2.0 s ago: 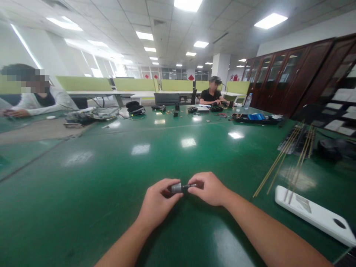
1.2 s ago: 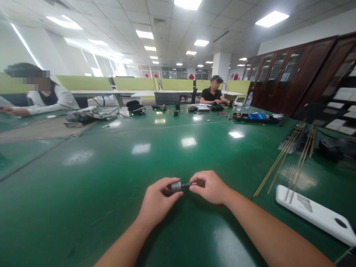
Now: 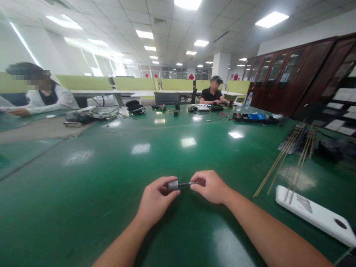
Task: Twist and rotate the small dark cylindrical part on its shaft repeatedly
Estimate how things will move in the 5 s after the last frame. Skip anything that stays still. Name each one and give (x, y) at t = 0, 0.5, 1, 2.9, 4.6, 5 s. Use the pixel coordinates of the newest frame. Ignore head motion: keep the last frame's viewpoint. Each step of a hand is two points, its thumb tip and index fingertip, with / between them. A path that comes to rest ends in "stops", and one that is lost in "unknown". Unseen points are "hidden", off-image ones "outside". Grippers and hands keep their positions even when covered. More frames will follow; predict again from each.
right hand: (192, 187)/(191, 186) (193, 187)/(191, 187) (193, 186)/(192, 186) (194, 178)/(201, 187) (198, 207)/(189, 198) (198, 207)/(189, 198)

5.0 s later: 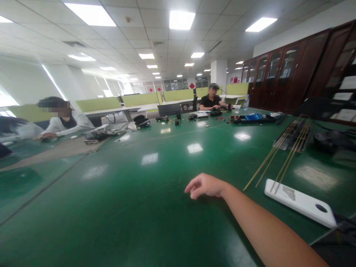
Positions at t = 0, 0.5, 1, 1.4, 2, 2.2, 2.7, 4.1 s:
small dark and silver cylindrical part with shaft: hidden hidden (133, 204) (178, 195) stops
right hand: (192, 200)/(186, 194) (192, 200)/(186, 194) (190, 193)/(185, 187) (186, 201)/(179, 185) (183, 202)/(180, 191) (184, 198)/(180, 191) (182, 198)/(180, 195) (183, 198)/(182, 196)

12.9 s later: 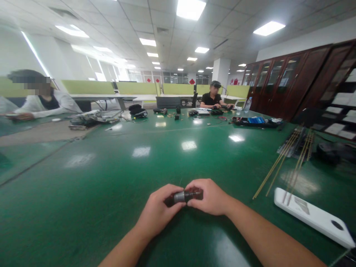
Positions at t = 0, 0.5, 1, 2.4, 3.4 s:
small dark and silver cylindrical part with shaft: (183, 197) (183, 197) (183, 197) (181, 192) (179, 190)
left hand: (182, 202)/(183, 194) (183, 202)/(186, 193) (183, 202)/(186, 193) (181, 197)/(182, 188) (179, 196)/(179, 186)
right hand: (190, 205)/(186, 195) (189, 200)/(187, 198) (190, 200)/(188, 199) (194, 194)/(193, 193) (198, 189)/(197, 189)

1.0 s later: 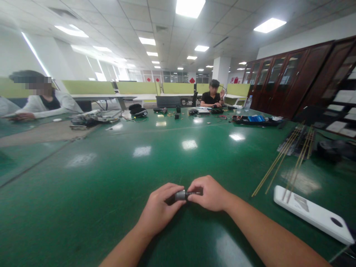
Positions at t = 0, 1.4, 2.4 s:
small dark and silver cylindrical part with shaft: (183, 195) (180, 190) (178, 188)
left hand: (183, 200)/(185, 191) (181, 195)/(182, 186) (178, 194)/(179, 185)
right hand: (189, 198)/(188, 197) (193, 192)/(192, 192) (198, 187)/(197, 188)

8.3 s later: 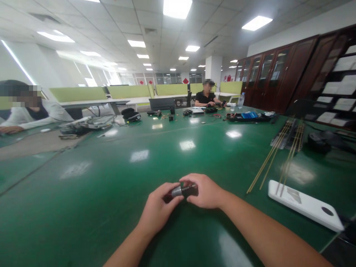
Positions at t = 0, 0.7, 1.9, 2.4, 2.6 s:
right hand: (189, 200)/(180, 183) (187, 196)/(185, 192) stops

